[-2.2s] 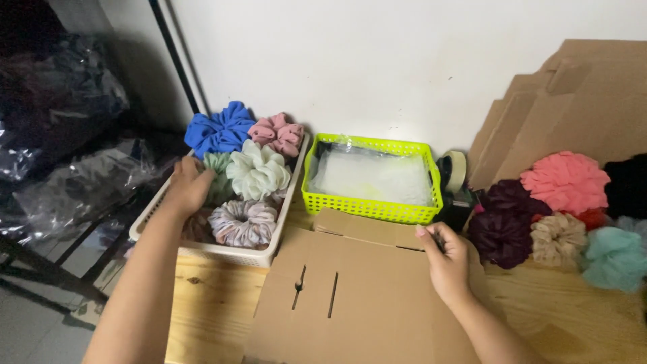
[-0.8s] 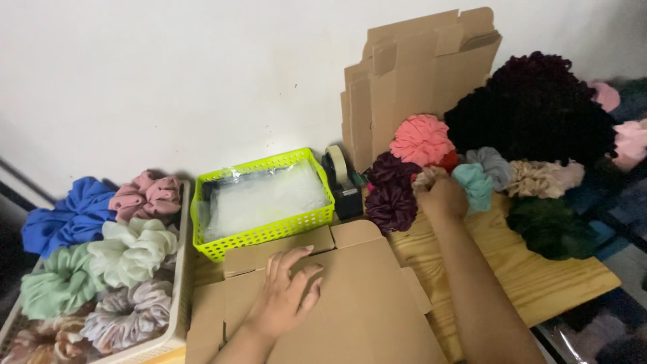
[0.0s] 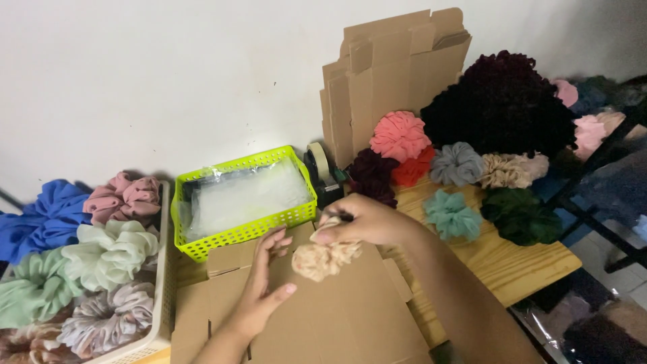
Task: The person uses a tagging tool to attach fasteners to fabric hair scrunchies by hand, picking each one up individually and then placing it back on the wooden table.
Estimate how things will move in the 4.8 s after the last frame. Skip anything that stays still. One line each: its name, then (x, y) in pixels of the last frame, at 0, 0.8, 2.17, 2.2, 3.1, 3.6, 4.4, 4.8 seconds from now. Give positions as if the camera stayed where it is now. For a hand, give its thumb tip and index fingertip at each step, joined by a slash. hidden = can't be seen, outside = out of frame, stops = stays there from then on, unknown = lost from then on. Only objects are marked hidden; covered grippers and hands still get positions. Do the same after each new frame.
beige patterned scrunchie: (323, 255) (312, 276) (265, 247) (265, 247) (270, 241) (267, 244) (277, 247) (263, 247)
small black snipping tool: (342, 215) (311, 235) hidden hidden (292, 268) (287, 258) (295, 258) (290, 287)
left hand: (292, 284)/(282, 235) (304, 293)/(291, 277) (275, 266)/(261, 233) (276, 266)/(261, 233) (277, 286)/(267, 240) (269, 262)/(258, 236) (286, 277)/(278, 243) (261, 262)/(253, 232)
right hand: (316, 239)/(321, 236) (290, 233)/(302, 241) (287, 252)/(277, 251) (286, 252)/(278, 251) (289, 256)/(282, 257) (279, 269)/(280, 248) (298, 251)/(285, 247) (281, 269)/(273, 271)

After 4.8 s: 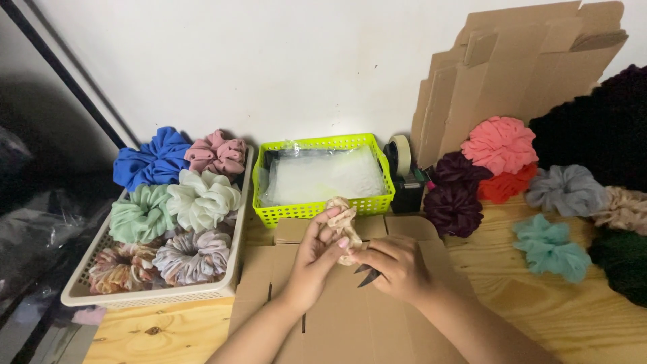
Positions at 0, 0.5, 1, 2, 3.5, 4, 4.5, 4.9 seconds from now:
small black snipping tool: (368, 274) (368, 242) (369, 243) (363, 245) (368, 273) (368, 252) (377, 241) (373, 242)
left hand: (345, 241)/(340, 210) (348, 244)/(341, 208) (351, 246)/(343, 211) (349, 246)/(356, 219) (353, 247)/(341, 207) (347, 254)/(338, 206) (348, 258)/(358, 231) (353, 254)/(357, 222)
right hand: (361, 254)/(354, 254) (357, 249)/(360, 230) (362, 241)/(361, 234) (357, 253)/(360, 235) (360, 260)/(354, 259) (355, 255)/(352, 232) (365, 247)/(359, 225) (361, 248)/(361, 231)

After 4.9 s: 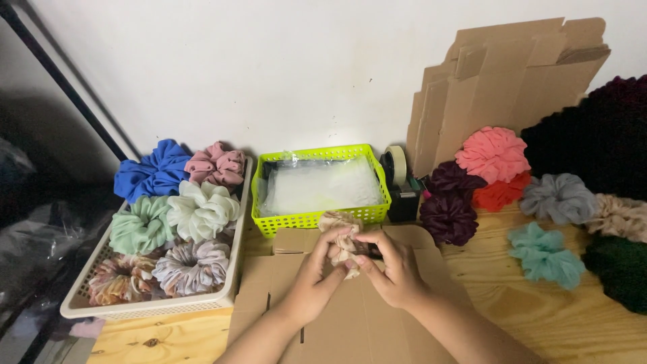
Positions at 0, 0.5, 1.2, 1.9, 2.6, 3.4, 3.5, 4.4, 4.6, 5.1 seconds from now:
beige patterned scrunchie: (343, 241) (342, 239) (338, 239) (335, 235) (343, 236) (342, 234) (342, 234) (345, 240) (338, 236) (336, 229)
small black snipping tool: (370, 250) (362, 255) (365, 272) (359, 257) (370, 271) (364, 256) (364, 256) (371, 257) (374, 251) (357, 248)
left hand: (350, 262)/(354, 231) (351, 266)/(353, 228) (346, 263)/(343, 221) (344, 252)/(345, 224) (348, 262)/(352, 227) (353, 261)/(353, 227) (354, 261)/(352, 227) (351, 265)/(356, 235) (345, 261)/(349, 229) (341, 260)/(351, 229)
right hand: (359, 256)/(358, 239) (360, 251)/(358, 247) (362, 254)/(350, 254) (353, 257)/(355, 250) (358, 265)/(358, 253) (356, 258)/(363, 248) (357, 256)/(364, 249) (363, 272)/(366, 242) (360, 253)/(370, 239) (359, 252)/(363, 248)

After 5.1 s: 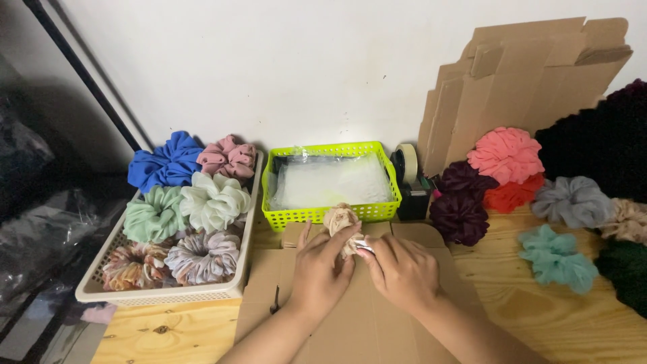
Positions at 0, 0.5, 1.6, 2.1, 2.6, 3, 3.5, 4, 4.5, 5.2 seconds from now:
beige patterned scrunchie: (344, 226) (353, 233) (351, 232) (359, 239) (355, 240) (352, 232) (357, 236) (364, 239) (352, 232) (354, 231)
small black snipping tool: (364, 246) (375, 252) (374, 253) (382, 264) (381, 280) (376, 285) (372, 260) (385, 261) (377, 290) (375, 254)
left hand: (348, 257)/(359, 226) (359, 263)/(367, 232) (358, 257)/(358, 228) (364, 269)/(359, 224) (351, 267)/(354, 218) (360, 258)/(349, 216) (361, 263)/(356, 220) (368, 272)/(373, 236) (360, 257)/(351, 220) (362, 263)/(353, 221)
right hand: (366, 249)/(371, 246) (376, 255)/(372, 237) (364, 260)/(371, 245) (367, 260)/(369, 245) (371, 261)/(364, 260) (362, 274)/(361, 267) (369, 264)/(370, 250) (368, 256)/(375, 252) (363, 268)/(362, 270) (366, 257)/(373, 246)

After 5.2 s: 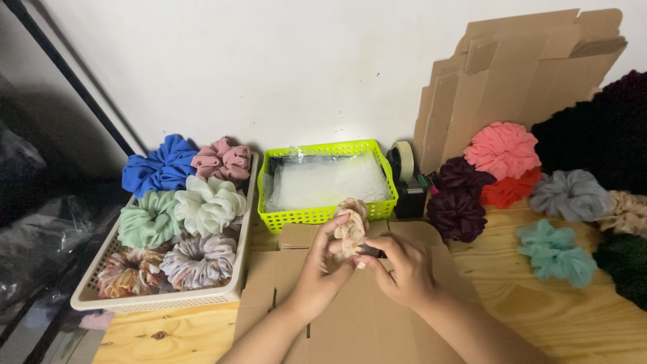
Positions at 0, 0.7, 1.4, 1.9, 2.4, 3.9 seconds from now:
small black snipping tool: (371, 252) (376, 268) (371, 253) (374, 259) (383, 262) (398, 243)
left hand: (359, 261)/(349, 219) (365, 269)/(358, 226) (361, 259)/(352, 233) (362, 257)/(353, 233) (365, 268)/(353, 223) (348, 260)/(352, 223)
right hand: (362, 254)/(369, 243) (370, 253)/(367, 252) (359, 261)/(364, 240) (352, 269)/(363, 248) (374, 248)/(369, 248) (381, 254)/(390, 225)

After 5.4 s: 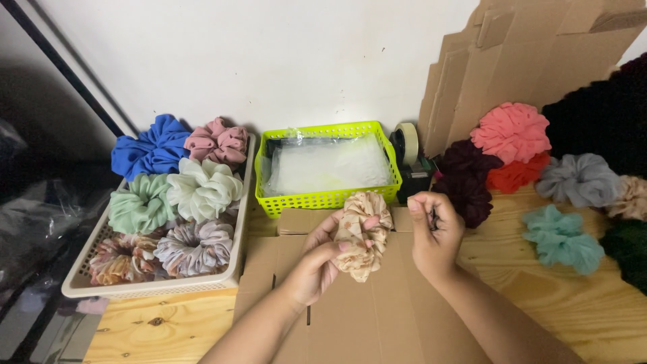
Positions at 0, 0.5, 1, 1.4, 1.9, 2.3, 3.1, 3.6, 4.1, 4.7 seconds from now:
beige patterned scrunchie: (362, 235) (352, 224) (336, 215) (337, 214) (340, 215) (344, 218) (341, 217) (338, 216) (348, 226) (348, 227)
small black snipping tool: (432, 217) (415, 234) (369, 262) (366, 254) (363, 250) (364, 254) (361, 247) (383, 237) (371, 243) (386, 250)
left hand: (349, 247)/(360, 214) (343, 256)/(343, 209) (335, 236)/(323, 211) (329, 239)/(326, 223) (333, 242)/(331, 227) (336, 243)/(337, 232) (337, 244)/(332, 227) (337, 240)/(325, 216) (341, 256)/(337, 216) (344, 252)/(340, 215)
right hand: (414, 202)/(415, 206) (403, 241)/(400, 219) (362, 268)/(360, 250) (363, 264)/(356, 256) (361, 259)/(358, 258) (359, 260)/(359, 261) (362, 256)/(363, 259) (383, 250)/(381, 234) (381, 250)/(377, 237) (383, 247)/(375, 245)

